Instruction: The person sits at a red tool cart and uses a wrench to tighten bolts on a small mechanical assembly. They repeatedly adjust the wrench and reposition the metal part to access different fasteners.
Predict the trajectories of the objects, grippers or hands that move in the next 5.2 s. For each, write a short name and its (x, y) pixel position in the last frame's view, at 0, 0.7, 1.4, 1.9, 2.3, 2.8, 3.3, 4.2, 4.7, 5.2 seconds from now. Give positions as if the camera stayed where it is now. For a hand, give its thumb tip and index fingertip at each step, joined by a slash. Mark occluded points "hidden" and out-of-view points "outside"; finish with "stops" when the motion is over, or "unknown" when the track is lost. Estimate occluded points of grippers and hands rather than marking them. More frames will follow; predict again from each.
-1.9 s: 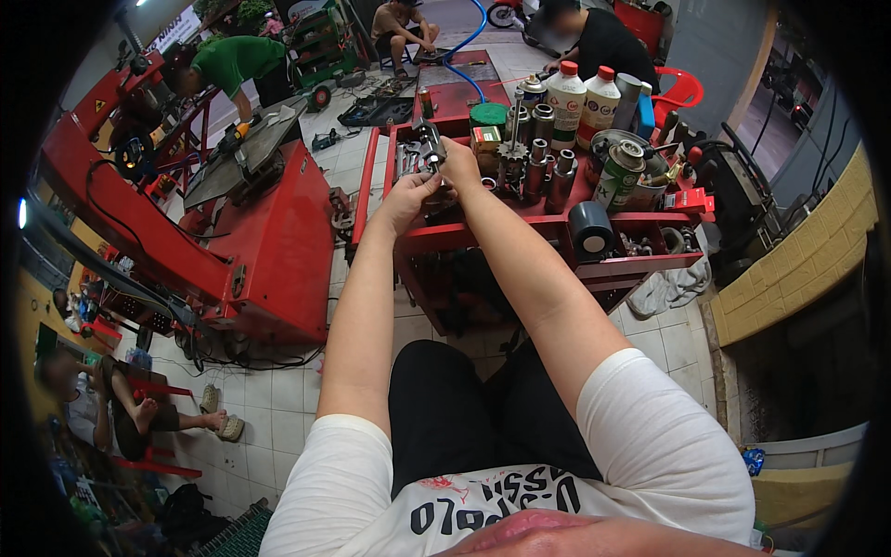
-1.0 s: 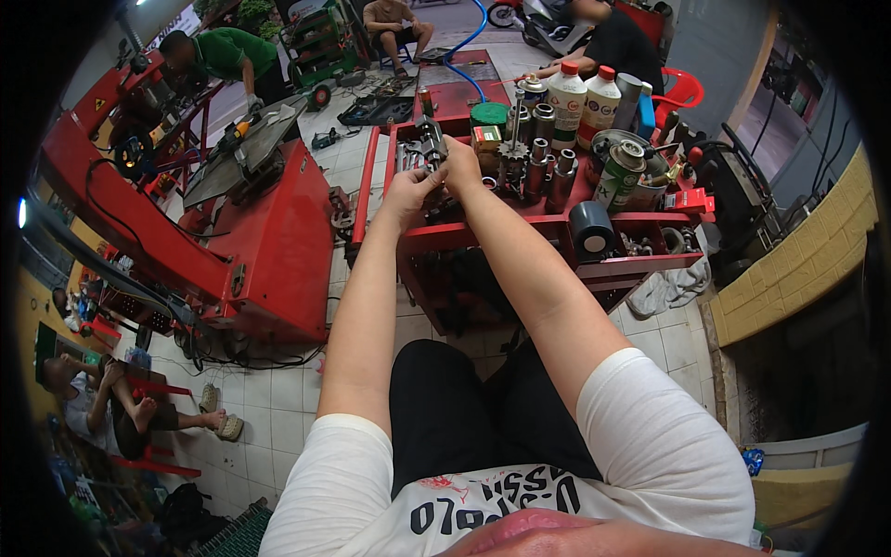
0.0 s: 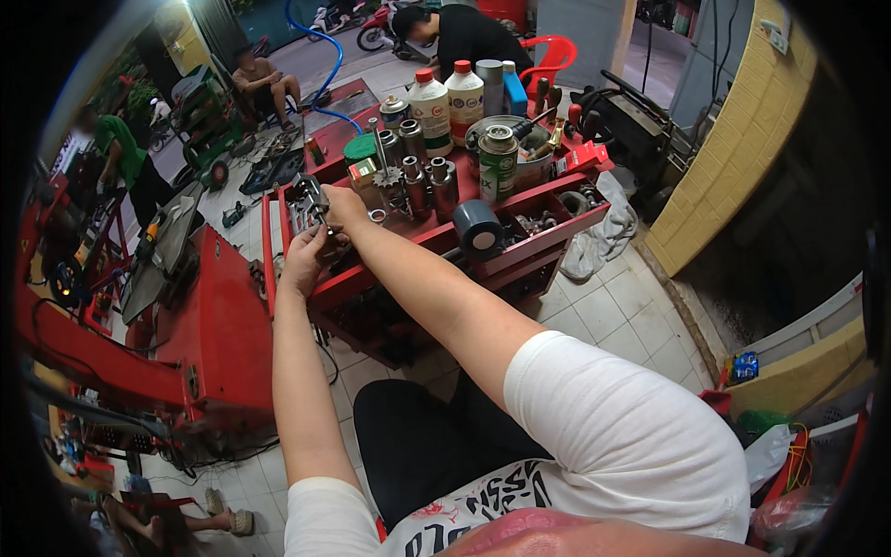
left hand: (322, 223)/(338, 231) (321, 221)/(333, 229) (327, 227)/(339, 232) (333, 227)/(336, 235) (329, 220)/(343, 226) (337, 222)/(339, 216) (327, 217)/(335, 217) (322, 221)/(328, 220) (318, 221)/(326, 222) (306, 223)/(311, 219)
right hand: (326, 211)/(326, 199) (326, 213)/(326, 201) (328, 206)/(327, 198) (329, 210)/(322, 201) (333, 205)/(328, 195) (336, 201)/(333, 195) (332, 204)/(329, 196) (332, 210)/(323, 194) (327, 211)/(327, 189) (300, 214)/(313, 193)

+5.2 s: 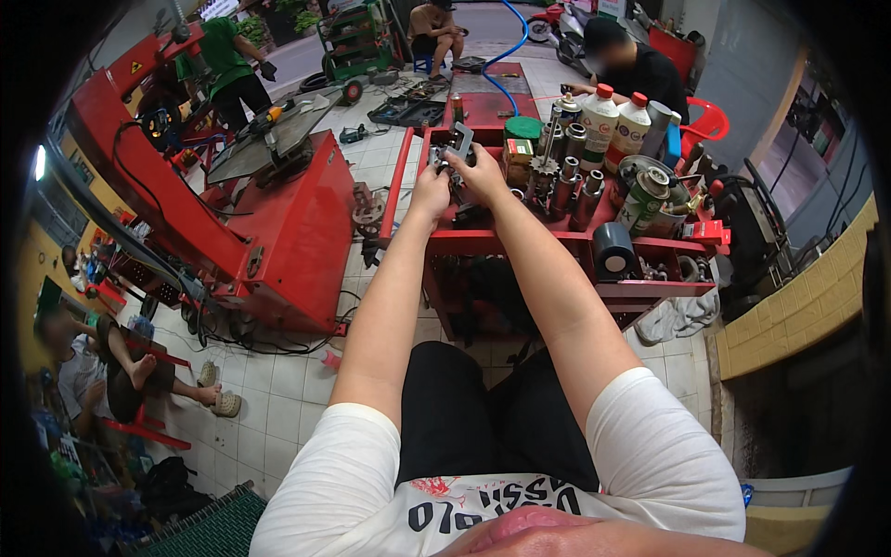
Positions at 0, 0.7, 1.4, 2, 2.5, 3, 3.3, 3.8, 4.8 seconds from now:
metal clamp-like assembly with threaded bolt: (461, 143) (476, 141) (477, 141) (485, 140) stops
right hand: (447, 158)/(464, 146) (451, 152)/(475, 150) (449, 150)/(470, 148) (457, 144)/(483, 145) (477, 132)/(486, 149) stops

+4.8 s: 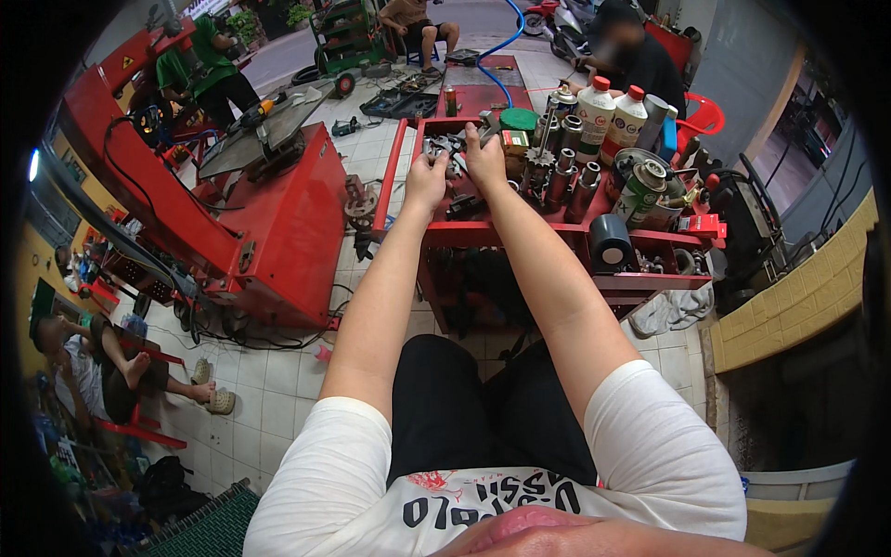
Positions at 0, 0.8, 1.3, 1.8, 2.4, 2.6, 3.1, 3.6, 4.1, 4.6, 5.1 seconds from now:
left hand: (443, 148)/(449, 165) (446, 150)/(454, 170) (456, 147)/(456, 156) (450, 145)/(449, 154) (448, 147)/(443, 151) (443, 146)/(439, 156) (454, 154)/(443, 150) (435, 149)/(426, 154) (436, 147)/(431, 157) (446, 148)/(439, 159) (448, 148)/(439, 154)
right hand: (466, 126)/(482, 139) (470, 124)/(478, 142) (488, 119)/(477, 137) (479, 120)/(472, 138) (479, 122)/(462, 145) (470, 123)/(458, 149) (470, 124)/(464, 142) (460, 130)/(456, 142) (460, 131)/(457, 142) (464, 129)/(463, 141) (467, 127)/(461, 142)

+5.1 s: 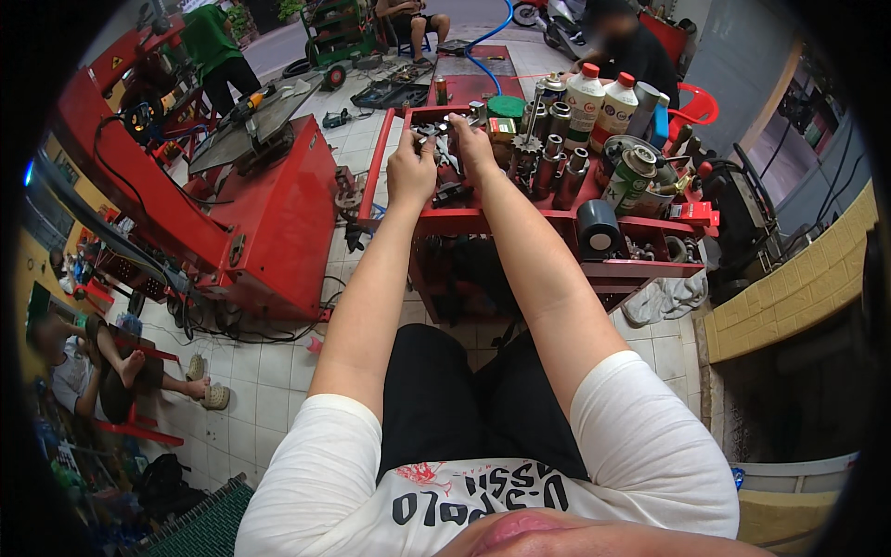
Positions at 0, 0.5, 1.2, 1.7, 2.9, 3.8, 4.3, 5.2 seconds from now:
metal clamp-like assembly with threaded bolt: (471, 118) (471, 117) (471, 117) (470, 117) (471, 118) (470, 115) (468, 118) (452, 126)
left hand: (432, 136)/(424, 142) (432, 134)/(421, 141) (431, 134)/(423, 143) (427, 134)/(421, 147) (435, 136)/(424, 145) (422, 133)/(421, 146) (346, 144)/(357, 143) (350, 140)/(364, 137)
right hand: (452, 115)/(447, 130) (453, 114)/(446, 129) (453, 114)/(449, 130) (450, 115)/(447, 132) (454, 115)/(450, 132) (441, 118)/(451, 129) (430, 126)/(448, 130) (421, 147)/(458, 116)

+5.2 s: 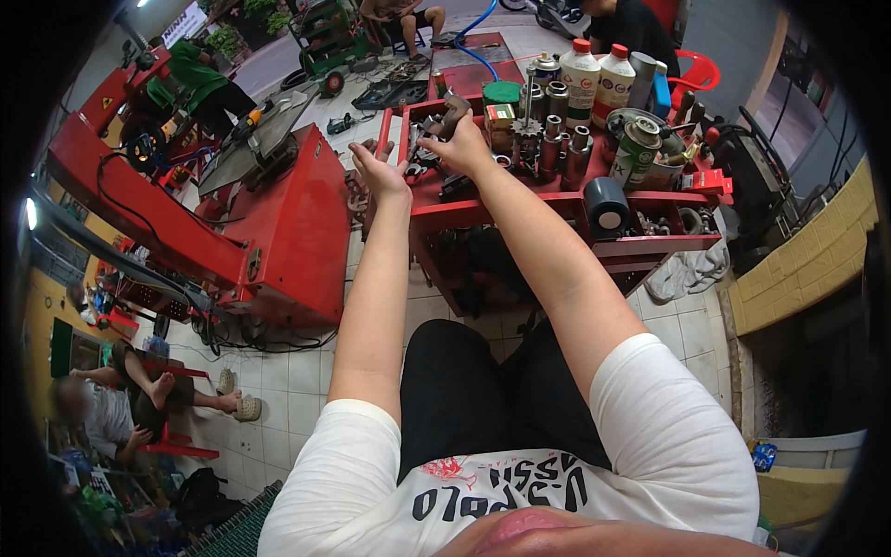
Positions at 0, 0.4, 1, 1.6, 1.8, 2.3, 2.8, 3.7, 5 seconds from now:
left hand: (349, 145)/(364, 140) (349, 145)/(370, 140) (349, 146)/(370, 141) (349, 146)/(373, 141) (349, 145)/(375, 141) (358, 139)/(378, 140) (368, 134)/(382, 138) (356, 138)/(400, 131) (425, 137)/(422, 142)
right hand: (421, 143)/(455, 108) (423, 136)/(459, 110) (419, 144)/(454, 106) (418, 147)/(452, 105) (419, 145)/(454, 104) (426, 130)/(460, 103) (424, 133)/(461, 105) (431, 127)/(469, 106) (431, 127)/(470, 108)

